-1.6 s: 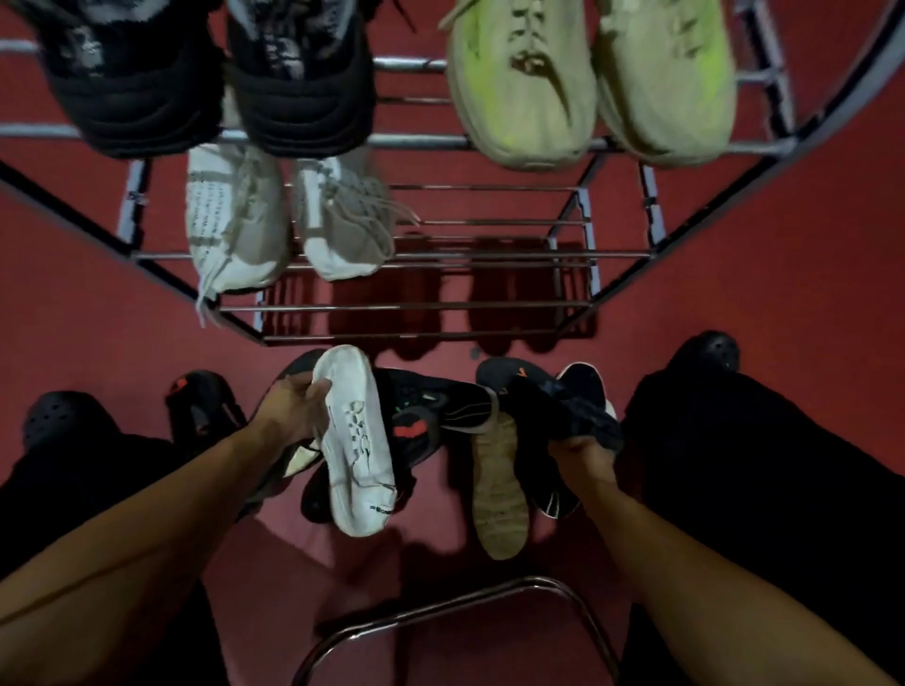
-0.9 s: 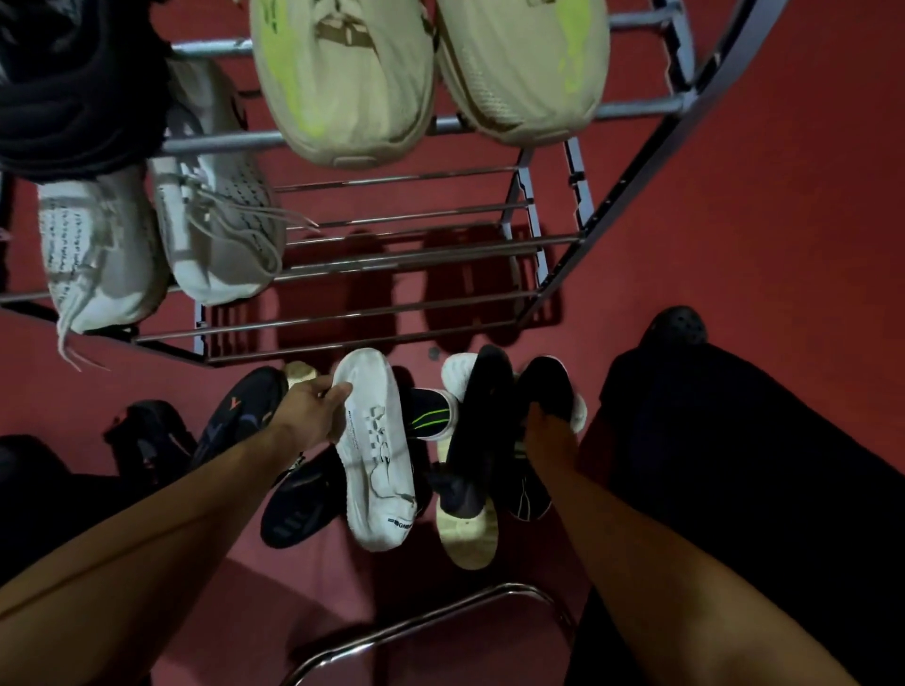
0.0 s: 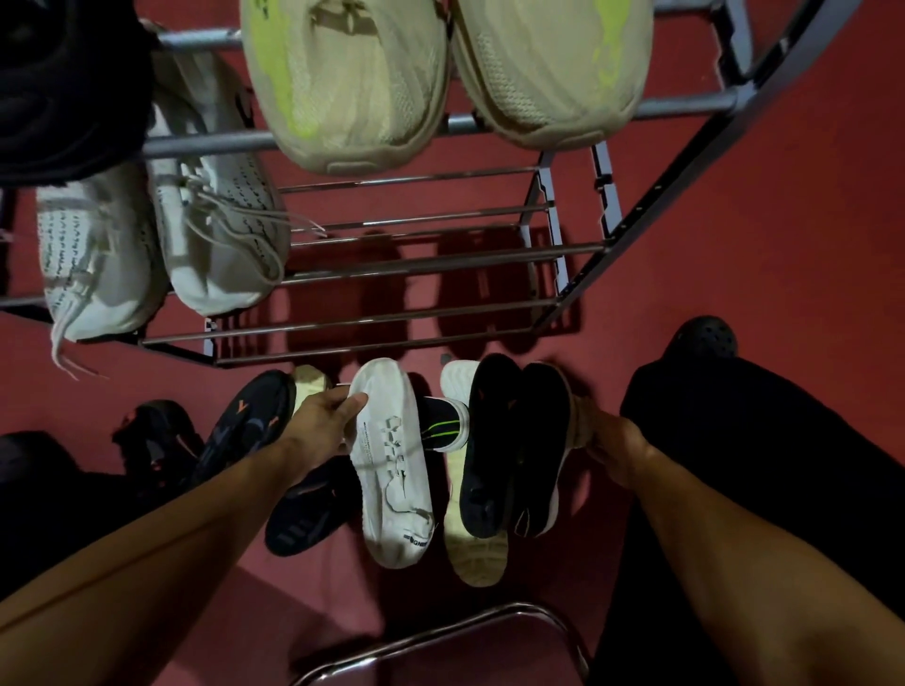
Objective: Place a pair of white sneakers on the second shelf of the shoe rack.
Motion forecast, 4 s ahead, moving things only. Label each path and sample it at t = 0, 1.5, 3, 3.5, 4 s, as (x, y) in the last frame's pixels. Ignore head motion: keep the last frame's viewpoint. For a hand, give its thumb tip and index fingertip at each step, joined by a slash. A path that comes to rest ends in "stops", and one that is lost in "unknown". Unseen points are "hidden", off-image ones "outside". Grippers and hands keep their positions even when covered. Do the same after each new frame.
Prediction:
white sneaker with black lettering: (390, 463) (342, 451) (314, 508) (291, 543) (277, 459)
white sneaker with black lettering: (460, 383) (466, 436) (447, 477) (484, 537) (511, 474)
left hand: (369, 396)/(370, 412) (327, 510)/(344, 510) (321, 537)/(310, 487) (283, 631)/(235, 626) (295, 603)/(249, 584)
right hand: (585, 400)/(574, 411) (458, 486)/(458, 463) (428, 504)/(451, 475) (470, 641)/(533, 600) (502, 607)/(601, 617)

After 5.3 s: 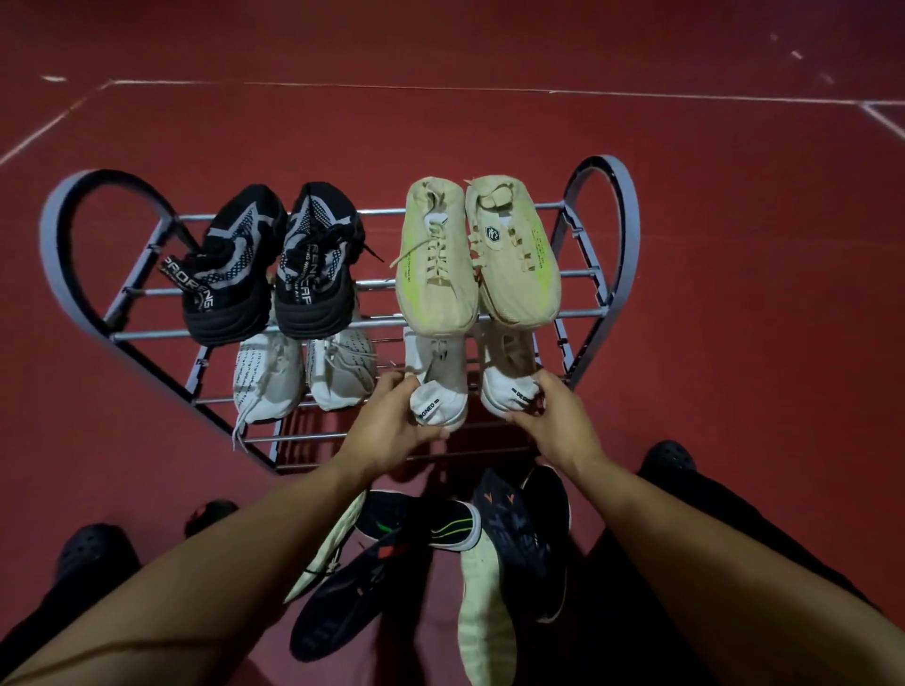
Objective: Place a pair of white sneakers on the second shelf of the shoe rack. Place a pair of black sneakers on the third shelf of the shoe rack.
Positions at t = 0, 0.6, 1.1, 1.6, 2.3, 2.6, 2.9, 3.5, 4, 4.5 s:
white sneaker with black lettering: (438, 379) (434, 353) stops
black sneaker with orange V mark on toe: (289, 535) (289, 535) (289, 535) (289, 548) (306, 550) (329, 548) (337, 540) (341, 541) (359, 553) (340, 530)
black sneaker with orange V mark on toe: (512, 537) (512, 537) (512, 537) (512, 537) (512, 537) (512, 537) (508, 524) (503, 531) (429, 543) (389, 577)
black shoe with orange heel and trim: (349, 601) (349, 601) (349, 601) (350, 589) (353, 594) (374, 629) stops
left hand: (451, 434)/(429, 399) (419, 403)/(393, 381) (306, 525)/(301, 526) (259, 595)/(257, 567) (281, 594)/(261, 603) (325, 555)/(303, 568) (347, 552)/(321, 564) (337, 544)/(327, 538) (349, 533)/(335, 536) (337, 525)/(343, 517)
right hand: (507, 418)/(519, 397) (487, 424)/(500, 395) (446, 536)/(446, 514) (394, 572)/(385, 542) (402, 570)/(396, 540) (438, 544)/(449, 554) (503, 583)/(525, 558) (501, 531)/(504, 542) (407, 474)/(414, 493) (365, 462)/(353, 519)

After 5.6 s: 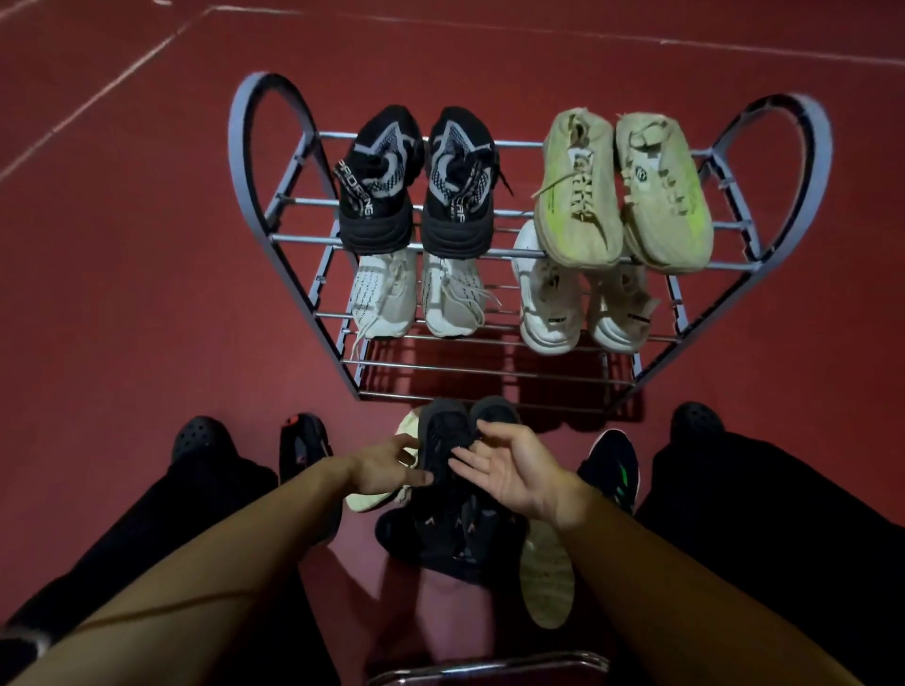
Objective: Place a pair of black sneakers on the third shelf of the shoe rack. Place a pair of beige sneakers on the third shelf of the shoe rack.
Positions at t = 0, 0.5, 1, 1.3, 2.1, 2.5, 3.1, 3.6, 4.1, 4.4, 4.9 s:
black sneaker with orange V mark on toe: (443, 467) (443, 471) (442, 470) (450, 469) (418, 449) (418, 419) (411, 363) stops
black sneaker with orange V mark on toe: (496, 474) (486, 469) (486, 472) (492, 471) (510, 444) (498, 408) (465, 359) stops
beige sneaker with gray stripe: (387, 460) (387, 460) (387, 460) (387, 460) (387, 460) (387, 460) (387, 460) (387, 460) (387, 460) (402, 463) (403, 471)
left hand: (435, 477)/(418, 446) (423, 492)/(402, 484) (439, 513)/(429, 518) (440, 523)/(445, 519) (395, 497)/(401, 502) (402, 462)/(411, 457) (390, 377)/(390, 358) (387, 391)/(390, 362) (369, 461)/(356, 448) (404, 482)/(370, 447) (407, 465)/(399, 466)
right hand: (471, 431)/(456, 432) (492, 483)/(497, 487) (484, 520)/(494, 528) (485, 519)/(492, 517) (528, 501)/(527, 511) (507, 452)/(500, 446) (471, 368)/(471, 365) (467, 385)/(473, 383) (516, 488)/(520, 486) (525, 521)/(543, 513) (531, 512)/(556, 525)

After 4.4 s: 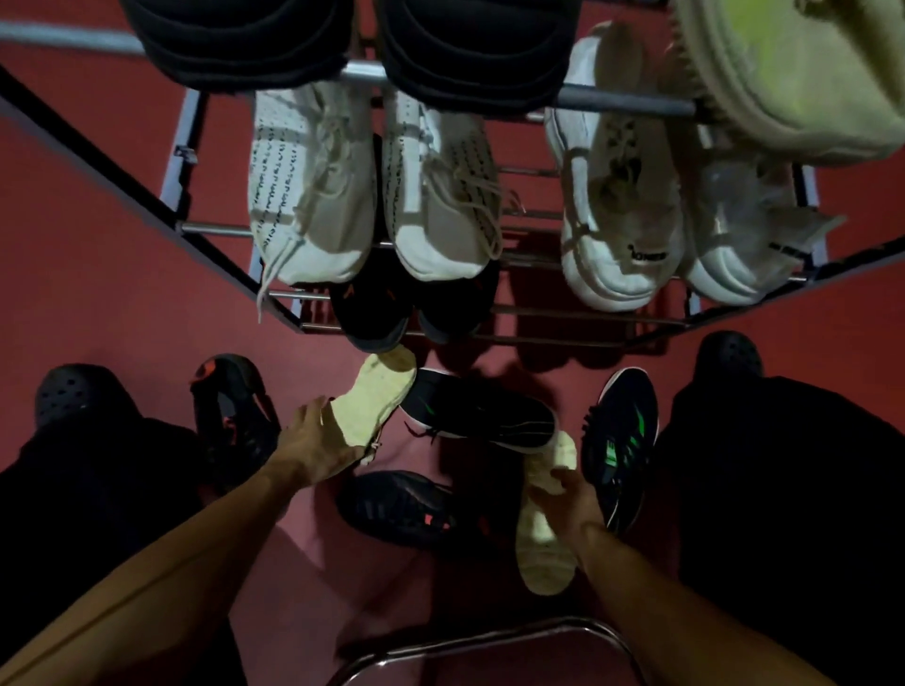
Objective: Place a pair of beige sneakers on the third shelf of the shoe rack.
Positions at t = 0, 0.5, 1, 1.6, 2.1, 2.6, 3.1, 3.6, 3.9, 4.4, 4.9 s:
beige sneaker with gray stripe: (368, 405) (369, 419) (423, 432) (424, 438) (422, 439) (432, 435) (467, 444) (536, 390) (535, 321) (544, 309) (539, 261)
beige sneaker with gray stripe: (546, 513) (548, 522) (520, 533) (478, 445) (479, 443) (492, 433) (556, 437) (645, 393) (649, 327) (621, 311) (620, 309)
left hand: (370, 452)/(321, 400) (374, 437)/(362, 430) (393, 424)/(422, 449) (391, 483)/(389, 491) (399, 482)/(399, 485) (410, 502)/(415, 494) (442, 532)/(451, 528) (515, 488)/(522, 470) (528, 391)/(526, 377) (532, 325)/(526, 330) (507, 366)/(499, 353)
right hand: (526, 491)/(545, 475) (532, 479)/(559, 485) (529, 505)/(535, 497) (503, 423)/(500, 416) (467, 504)/(468, 508) (454, 488)/(454, 502) (548, 519)/(542, 507) (645, 467)/(625, 454) (652, 372)/(636, 365) (617, 329)/(606, 335) (605, 361)/(609, 351)

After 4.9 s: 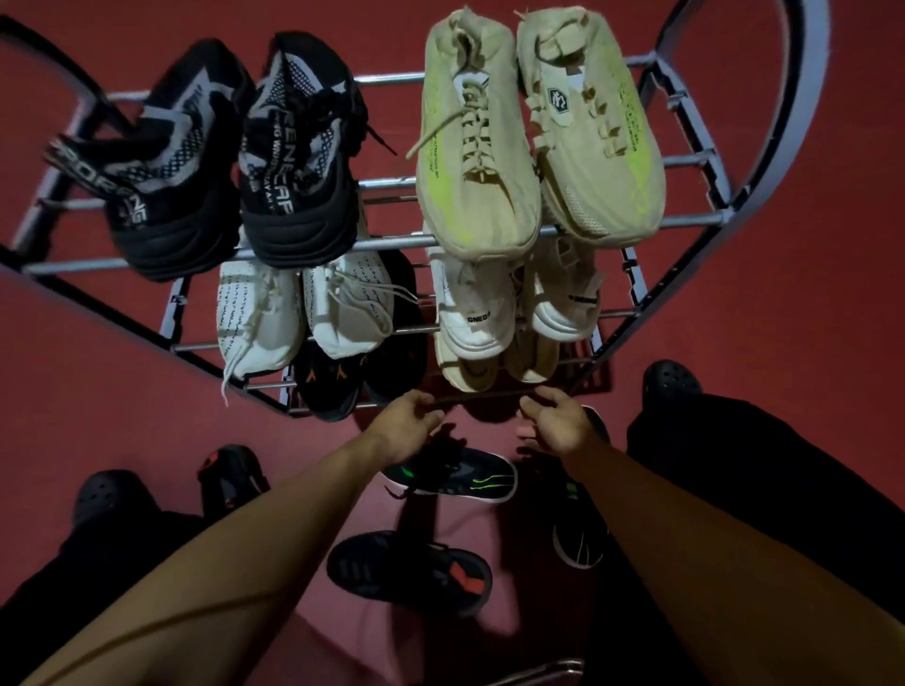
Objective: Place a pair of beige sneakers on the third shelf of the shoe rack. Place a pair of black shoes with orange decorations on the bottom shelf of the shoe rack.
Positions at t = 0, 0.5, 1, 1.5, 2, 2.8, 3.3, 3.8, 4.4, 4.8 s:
black shoe with orange heel and trim: (232, 485) (232, 485) (237, 512) (241, 515) (248, 514) (293, 534) (377, 528) (428, 514) (450, 513) (452, 510)
black shoe with orange heel and trim: (410, 571) (410, 571) (396, 566) (352, 541) (334, 513) (337, 485) (321, 522) (350, 516) (380, 518) (372, 513)
left hand: (439, 414)/(435, 405) (306, 509)/(310, 503) (262, 563)/(254, 566) (256, 556)/(245, 535) (249, 551)/(227, 552) (258, 560)/(248, 556) (332, 564)/(312, 566) (325, 562)/(312, 571) (369, 606)/(373, 584) (363, 600)/(358, 578)
right hand: (521, 399)/(529, 390) (466, 514)/(463, 508) (438, 574)/(444, 571) (372, 525)/(379, 497) (353, 529)/(361, 493) (286, 537)/(316, 525) (350, 563)/(373, 558) (415, 546)/(411, 546) (429, 597)/(430, 579) (439, 600)/(444, 579)

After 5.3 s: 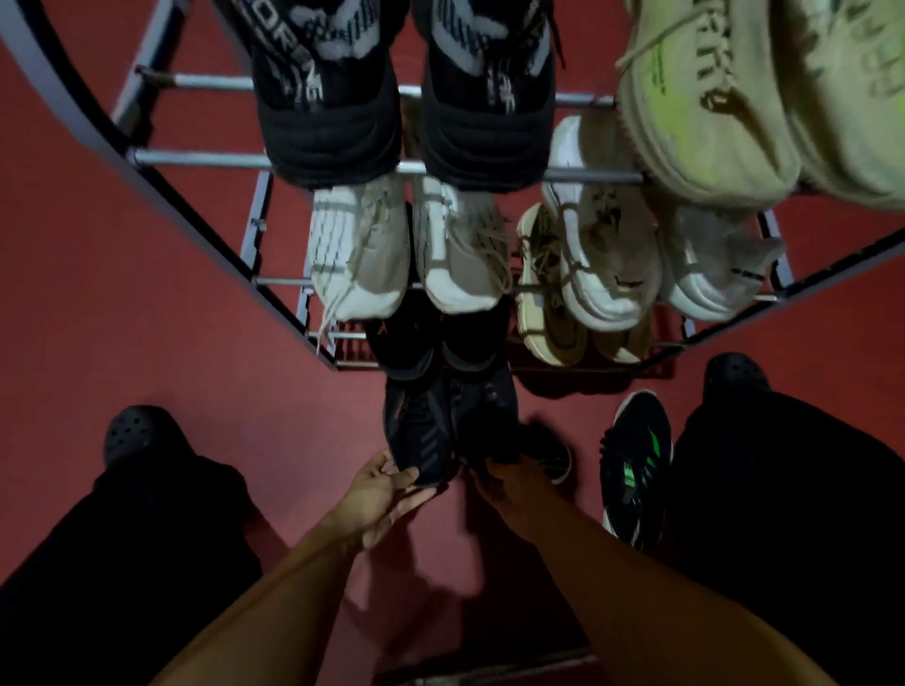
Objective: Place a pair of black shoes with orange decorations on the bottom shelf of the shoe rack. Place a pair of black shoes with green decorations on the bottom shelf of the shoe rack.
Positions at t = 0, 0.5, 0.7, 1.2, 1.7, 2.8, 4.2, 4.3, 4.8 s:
black shoe with orange heel and trim: (486, 417) (475, 385) (478, 388) (478, 388) (478, 388) (478, 388) (478, 388) (478, 388) hidden
black shoe with orange heel and trim: (421, 421) (418, 389) (430, 390) stops
black shoe with green stripes and white sole: (542, 451) (542, 451) (542, 451) (542, 451) (499, 443) (491, 474) (516, 504) (530, 512) (536, 463)
black shoe with green stripes and white sole: (636, 468) (636, 468) (636, 468) (636, 468) (643, 468) (604, 495) (578, 505) (576, 504) (582, 452)
left hand: (419, 473)/(420, 457) (408, 393)/(411, 380) (405, 417)/(411, 395) (433, 471)/(450, 454) (536, 489)/(537, 468) (509, 539)/(521, 529) (531, 575)/(524, 540) (539, 584)/(535, 537) (541, 539)/(546, 509)
right hand: (485, 465)/(486, 450) (469, 392)/(475, 379) (468, 414)/(465, 396) (557, 480)/(544, 460) (612, 498)/(596, 480) (602, 529)/(601, 526) (571, 563)/(572, 528) (586, 566)/(586, 531) (637, 536)/(621, 509)

